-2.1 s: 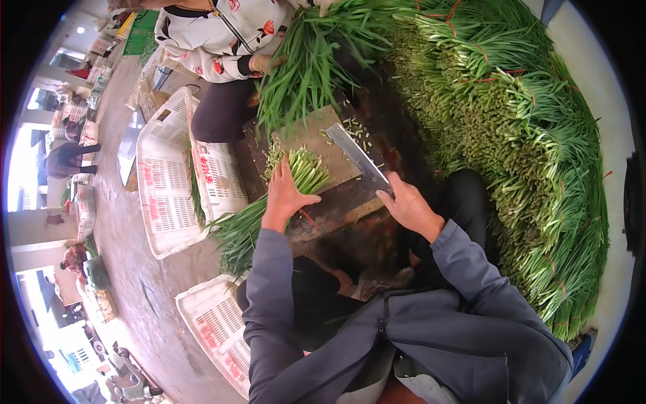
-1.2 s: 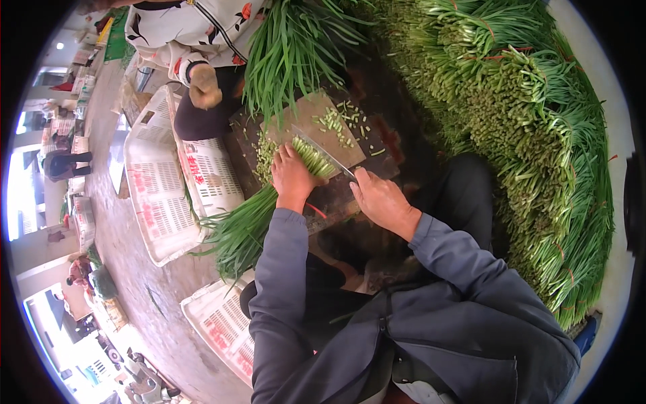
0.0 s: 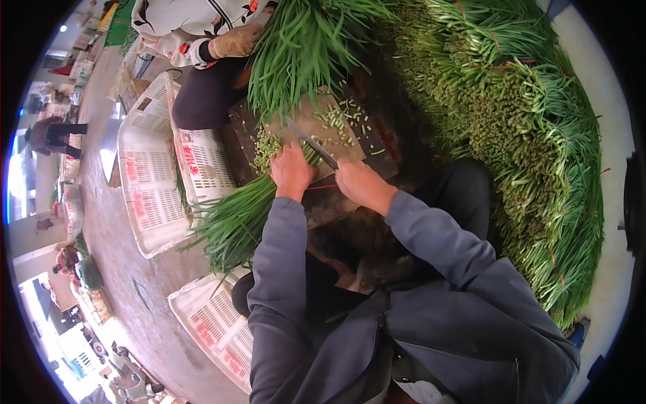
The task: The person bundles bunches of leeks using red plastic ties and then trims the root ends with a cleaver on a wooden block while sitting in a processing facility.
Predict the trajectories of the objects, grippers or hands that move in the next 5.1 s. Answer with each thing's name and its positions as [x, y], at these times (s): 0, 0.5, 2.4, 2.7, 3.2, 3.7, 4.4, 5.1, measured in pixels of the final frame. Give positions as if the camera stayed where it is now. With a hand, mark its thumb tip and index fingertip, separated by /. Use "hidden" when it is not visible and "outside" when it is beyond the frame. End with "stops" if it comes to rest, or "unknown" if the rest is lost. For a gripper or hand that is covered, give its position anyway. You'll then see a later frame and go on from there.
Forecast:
leek bunch with red tie: [258, 196] [259, 195] [282, 310] [281, 315] [298, 319] [295, 275] [295, 300] [226, 282]
steel cleaver with dark handle: [317, 148] [315, 147] [338, 140] stops
left hand: [309, 166]/[295, 150] [307, 163]/[298, 149] [296, 299]/[226, 287] [296, 312]/[221, 289] [233, 331]/[175, 303] [178, 328]/[144, 320] [189, 310]/[224, 282] [222, 314]/[234, 255]
right hand: [340, 173]/[345, 174] [332, 170]/[332, 170] [298, 306]/[299, 293] [306, 294]/[276, 243] [306, 332]/[254, 272] [292, 301]/[260, 263] [291, 312]/[251, 339] [304, 294]/[306, 290]

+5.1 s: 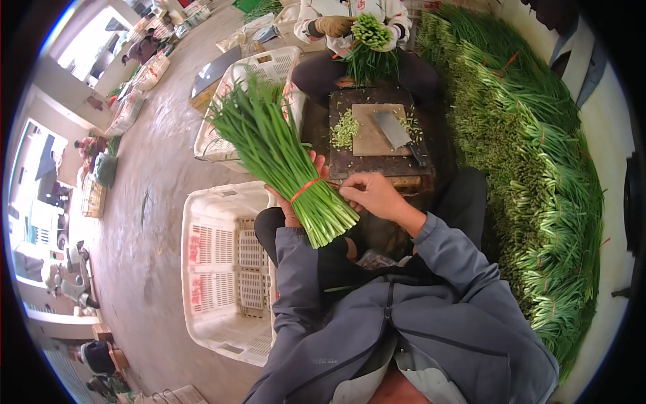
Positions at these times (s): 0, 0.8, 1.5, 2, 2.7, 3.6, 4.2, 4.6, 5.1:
leek bunch with red tie: [285, 164] [274, 165] [276, 164] [293, 157] [299, 160] [313, 165] [300, 164] [295, 179] [297, 178]
left hand: [262, 185]/[302, 152] [257, 187]/[292, 153] [264, 182]/[295, 153] [282, 178]/[318, 161] [292, 178]/[316, 164] [300, 175]/[320, 163] [303, 178]/[319, 168] [287, 189]/[305, 177] [285, 184]/[307, 168]
right hand: [343, 191]/[343, 194] [351, 200]/[352, 204] [350, 186]/[351, 181] [328, 171]/[330, 176] [325, 183]/[326, 171] [369, 272]/[368, 268] [338, 195]/[343, 188] [340, 208]/[340, 207] [375, 225]/[380, 225]

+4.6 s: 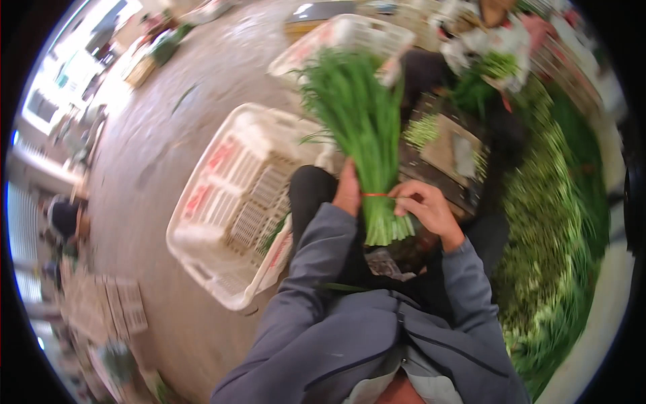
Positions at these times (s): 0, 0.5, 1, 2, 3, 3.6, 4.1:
leek bunch with red tie: [369, 146] [375, 146] [408, 155] [418, 161] [427, 165] [420, 167] [419, 164]
left hand: [356, 151]/[379, 151] [362, 145]/[388, 144] [401, 174]/[396, 161] [409, 179]/[408, 173] [418, 186]/[419, 181] [416, 183]/[415, 177] [407, 180]/[408, 176]
right hand: [401, 199]/[401, 198] [425, 233]/[426, 236] [417, 170]/[428, 157] [443, 175]/[461, 171] [429, 218]/[425, 215] [412, 145]/[415, 139] [413, 200]/[409, 197]

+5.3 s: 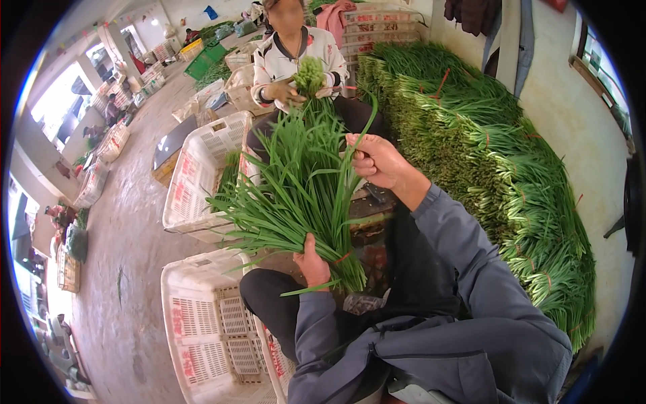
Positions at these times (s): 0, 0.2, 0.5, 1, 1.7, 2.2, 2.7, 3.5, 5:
leek bunch with red tie: [313, 209] [312, 210] [313, 209] [318, 206] [317, 211] [312, 213] [315, 217] [307, 232] [304, 225]
right hand: [348, 139]/[354, 151] [366, 117]/[366, 129] [349, 132]/[351, 138] [334, 151]/[332, 143] [319, 143]/[321, 147] [318, 181]/[329, 174] [363, 237]/[357, 233] [323, 263]/[334, 227] [311, 224]/[314, 217]

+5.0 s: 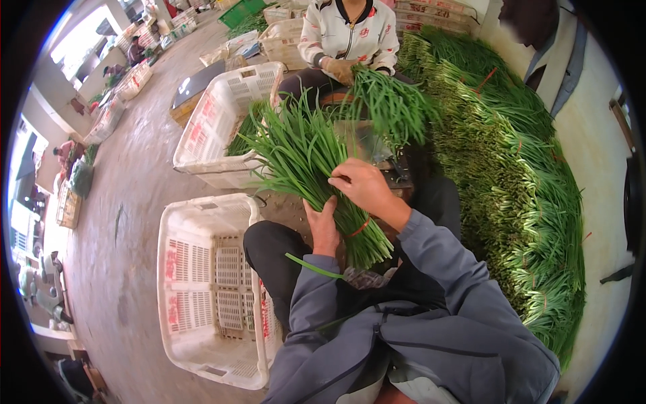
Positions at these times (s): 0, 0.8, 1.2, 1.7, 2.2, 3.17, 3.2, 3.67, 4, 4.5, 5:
leek bunch with red tie: [323, 184] [313, 193] [304, 188] [306, 187] [307, 185] [332, 186] [328, 187] [329, 184] [333, 181] stops
left hand: [332, 196]/[318, 183] [319, 197]/[310, 186] [319, 196]/[303, 185] [323, 197]/[302, 187] [325, 196]/[302, 186] [318, 197]/[319, 184] [324, 199]/[318, 185] [335, 200]/[325, 187] [339, 201]/[329, 188] [343, 203]/[331, 189] [345, 203]/[333, 188]
right hand: [334, 184]/[337, 177] [364, 215]/[363, 216] [337, 211]/[332, 200] [341, 202]/[343, 196] [342, 208]/[342, 201] [348, 197]/[351, 183] [345, 200]/[350, 185] [359, 219]/[357, 201] [355, 136]/[355, 135] [364, 131]/[364, 121] [367, 143]/[371, 136]

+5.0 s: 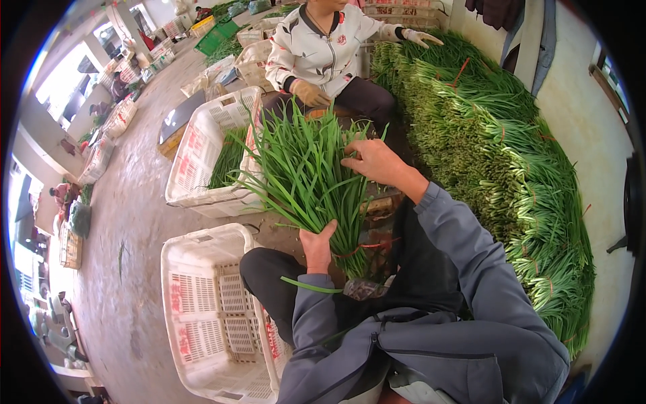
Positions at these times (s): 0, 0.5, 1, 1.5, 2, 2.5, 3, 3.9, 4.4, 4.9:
leek bunch with red tie: [319, 197] [323, 196] [323, 195] [324, 198] [324, 196] [325, 200] [325, 194] [337, 188] [326, 199] [309, 213]
left hand: [334, 220]/[320, 207] [335, 221]/[321, 207] [336, 222]/[323, 208] [338, 222]/[324, 208] [339, 223]/[326, 210] [340, 221]/[325, 207] [341, 220]/[326, 207] [343, 220]/[321, 206] [330, 217]/[318, 208] [291, 218]/[296, 207]
right hand: [346, 159]/[350, 151] [348, 153]/[347, 156] [343, 163]/[343, 163] [327, 194]/[324, 195] [316, 166]/[317, 159] [332, 210]/[335, 207] [337, 216]/[342, 210] [304, 187]/[306, 179] [341, 298]/[342, 293] [358, 383]/[358, 368]

